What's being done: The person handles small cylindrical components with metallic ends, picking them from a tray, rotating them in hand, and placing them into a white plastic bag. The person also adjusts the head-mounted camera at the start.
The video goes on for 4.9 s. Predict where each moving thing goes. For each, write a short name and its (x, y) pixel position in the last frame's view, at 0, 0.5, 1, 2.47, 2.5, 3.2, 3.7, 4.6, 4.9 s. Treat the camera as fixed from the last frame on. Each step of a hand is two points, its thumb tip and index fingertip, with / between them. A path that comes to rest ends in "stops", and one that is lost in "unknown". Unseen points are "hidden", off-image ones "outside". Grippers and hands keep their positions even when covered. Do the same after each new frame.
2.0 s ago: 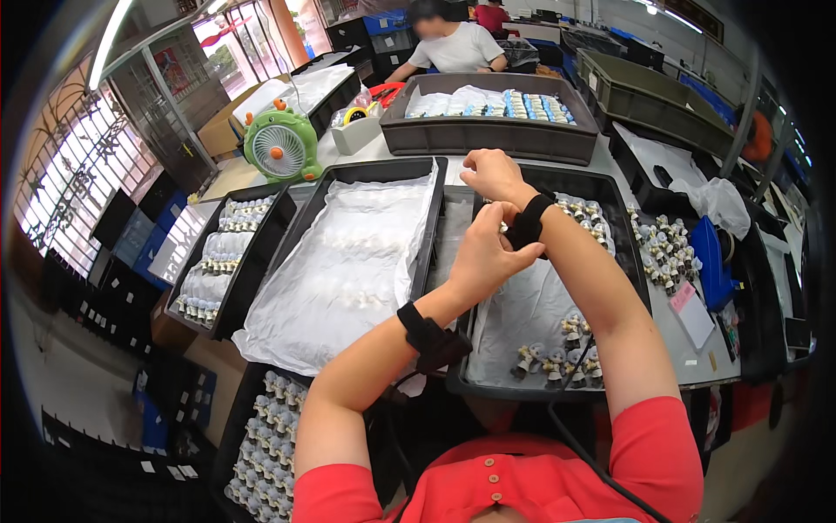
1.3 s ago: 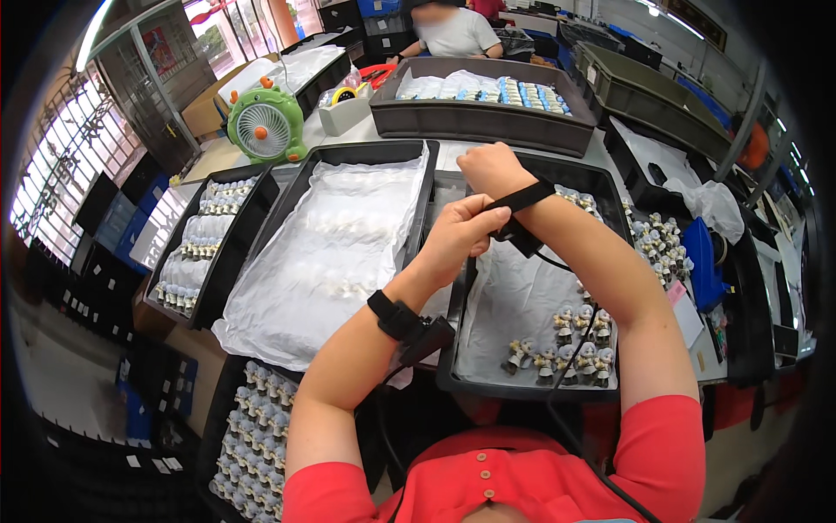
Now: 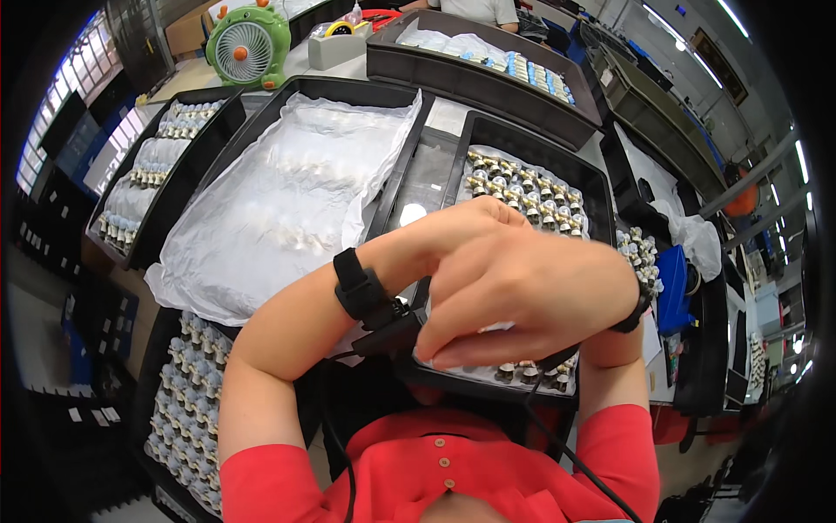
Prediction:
left hand: (537, 240)/(537, 252) (568, 255)/(585, 254) (590, 306)/(599, 259) (572, 288)/(579, 269) (573, 290)/(580, 272) (579, 290)/(588, 262) (562, 272)/(559, 261) (566, 267)/(583, 266) (568, 256)/(565, 234)
right hand: (449, 363)/(444, 353) (794, 226)/(791, 257) (789, 223)/(783, 250) (747, 174)/(741, 191) (747, 174)/(740, 191) (719, 150)/(716, 176) (669, 188)/(618, 188) (748, 218)/(738, 235) (744, 220)/(730, 239)

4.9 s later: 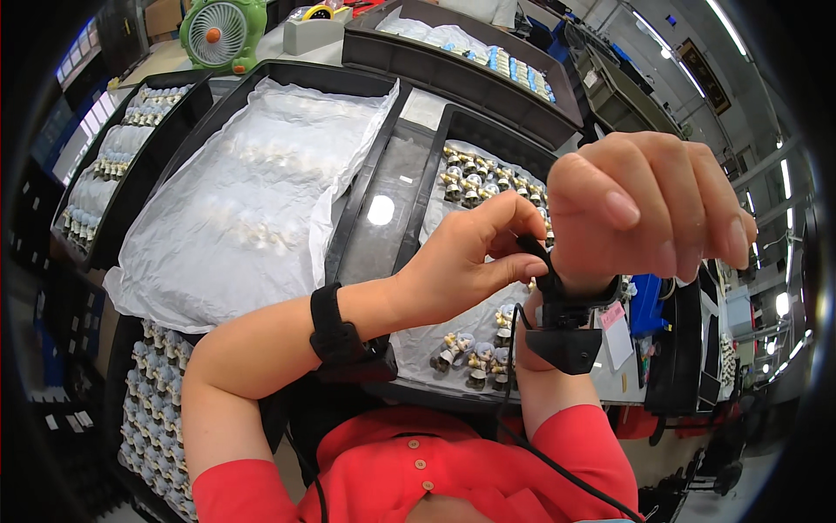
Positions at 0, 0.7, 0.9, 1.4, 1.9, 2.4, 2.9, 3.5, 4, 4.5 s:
small white and gold figurine: (472, 188) (472, 188) (472, 188) (472, 188) (472, 188) (472, 188) (481, 194) (525, 185) (522, 186) (543, 197)
left hand: (543, 262)/(540, 239) (518, 224)/(538, 215) (529, 242)/(526, 216) (511, 230)/(494, 197) (459, 164)/(455, 155) (461, 182)/(460, 173) (468, 189)/(466, 179) (492, 206)/(485, 141) (485, 200)/(476, 151) (477, 179)/(484, 163)
right hand: (746, 248)/(730, 266) (453, 101)/(432, 106) (440, 104)/(454, 107) (478, 106)/(467, 110) (473, 212)/(472, 171) (468, 209)/(473, 172) (476, 215)/(476, 175) (470, 217)/(497, 156) (461, 226)/(492, 161) (467, 233)/(518, 149)

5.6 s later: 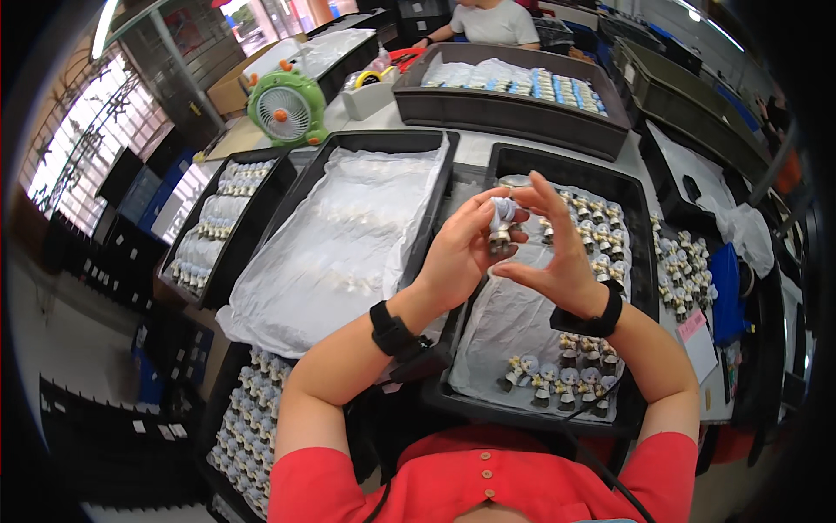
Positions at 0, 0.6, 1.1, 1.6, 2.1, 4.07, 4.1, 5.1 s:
small white and gold figurine: (502, 225) (406, 119) (331, 185) (332, 175) (332, 182) hidden hidden (331, 188)
thin white liner sheet: (340, 248) (340, 248) (340, 248) (357, 249) (360, 255) (364, 256) (364, 255) (340, 240)
left hand: (487, 201)/(508, 190) (423, 106)/(417, 99) (342, 184)/(329, 175) (342, 174)/(331, 164) (341, 186)/(333, 170) (337, 196)/(335, 186) (336, 201)/(333, 186) (533, 295)/(538, 273)
right hand: (503, 267)/(535, 175) (409, 255)/(416, 249) (418, 208)/(422, 199) (439, 154)/(450, 149) (443, 148)/(453, 149) (460, 141)/(453, 134) (456, 141)/(450, 131) (539, 230)/(536, 212)

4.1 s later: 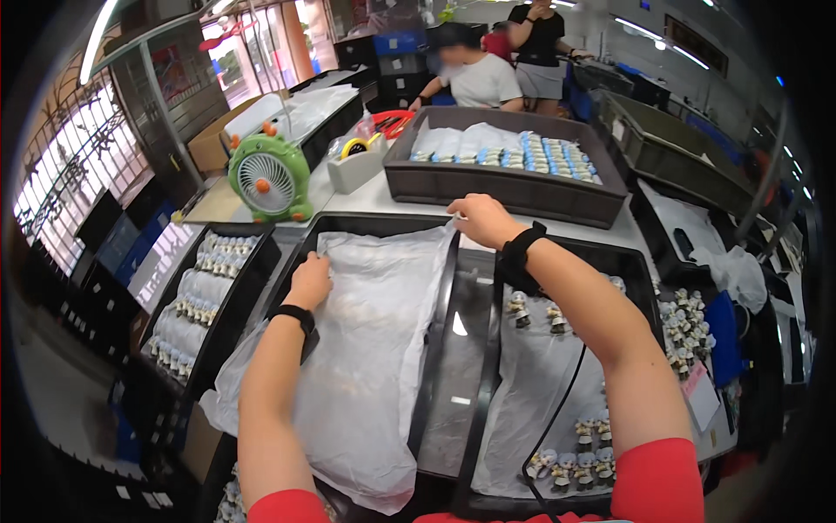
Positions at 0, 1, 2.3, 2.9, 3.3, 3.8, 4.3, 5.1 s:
thin white liner sheet: (362, 346) (358, 372) stops
left hand: (328, 285)/(324, 268) (560, 406)/(562, 379) (564, 365)/(571, 356) (547, 364)/(553, 356) (549, 367)/(554, 359) (546, 365)/(551, 358) (521, 332)/(504, 302) (530, 333)/(521, 285)
right hand: (459, 224)/(451, 212) (549, 319)/(544, 298) (545, 334)/(543, 312) (544, 334)/(550, 308) (544, 332)/(549, 300) (545, 328)/(549, 291) (531, 338)/(542, 276) (532, 349)/(555, 269)

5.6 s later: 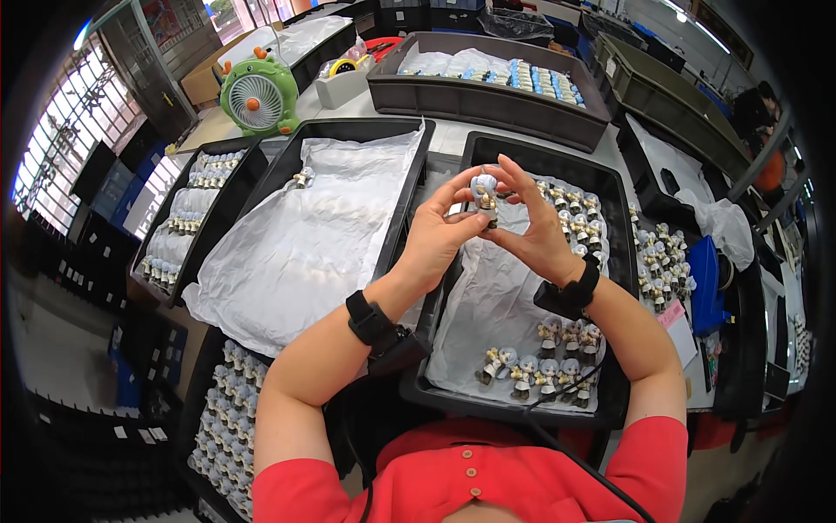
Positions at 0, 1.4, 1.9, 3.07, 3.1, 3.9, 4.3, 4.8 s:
small white and gold figurine: (485, 200) (486, 200) (486, 197) (479, 202) (479, 201) (320, 167) (319, 171) (317, 176)
left hand: (487, 216)/(478, 169) (478, 198)/(483, 173) (471, 194)/(481, 173) (462, 182)/(499, 182) (463, 183)/(498, 181) (329, 166)/(317, 160) (314, 176)/(311, 171) (315, 168)/(311, 151)
right hand: (484, 236)/(503, 157) (489, 231)/(504, 156) (490, 230)/(497, 166) (487, 237)/(495, 165) (488, 235)/(495, 167) (505, 212)/(501, 170) (512, 197)/(510, 164) (483, 243)/(474, 220)

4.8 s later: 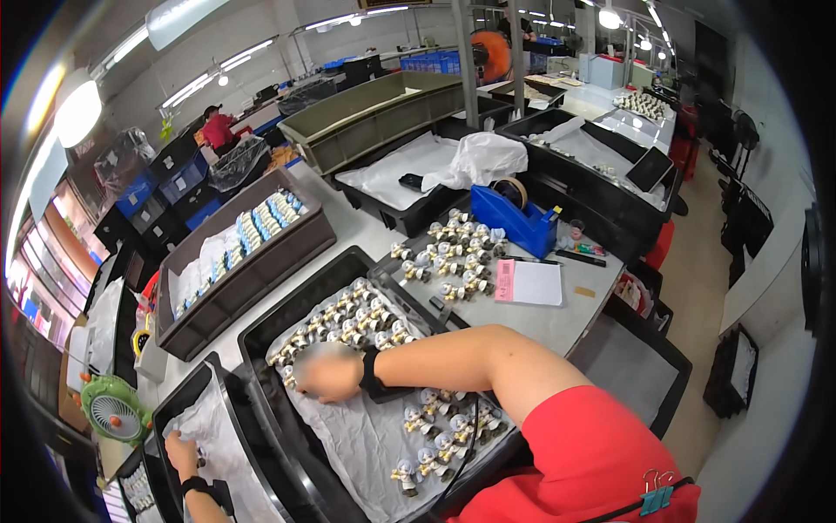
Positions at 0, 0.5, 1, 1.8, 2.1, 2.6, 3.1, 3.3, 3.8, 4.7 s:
small white and gold figurine: (272, 384) (271, 372) (252, 418) (275, 426) (286, 423) (290, 426) (306, 423) (315, 420) (345, 427) (370, 464)
pair of white and gold figurines: hidden hidden hidden hidden hidden hidden (117, 299) (117, 299) (167, 313) (236, 476)
left hand: (190, 441)/(175, 431) (253, 433)/(240, 406) (251, 426)/(251, 412) (255, 423)/(251, 401) (265, 418)/(264, 398) (270, 418)/(272, 399) (296, 417)/(292, 397) (307, 414)/(304, 395) (346, 428)/(340, 405) (381, 456)/(369, 433)
right hand: (323, 399)/(302, 390) (285, 387)/(284, 384) (288, 430)/(270, 433) (302, 441)/(261, 412) (308, 446)/(260, 411) (310, 444)/(263, 414) (259, 359)/(250, 346) (218, 250)/(213, 235) (222, 284)/(204, 272) (278, 400)/(264, 377)

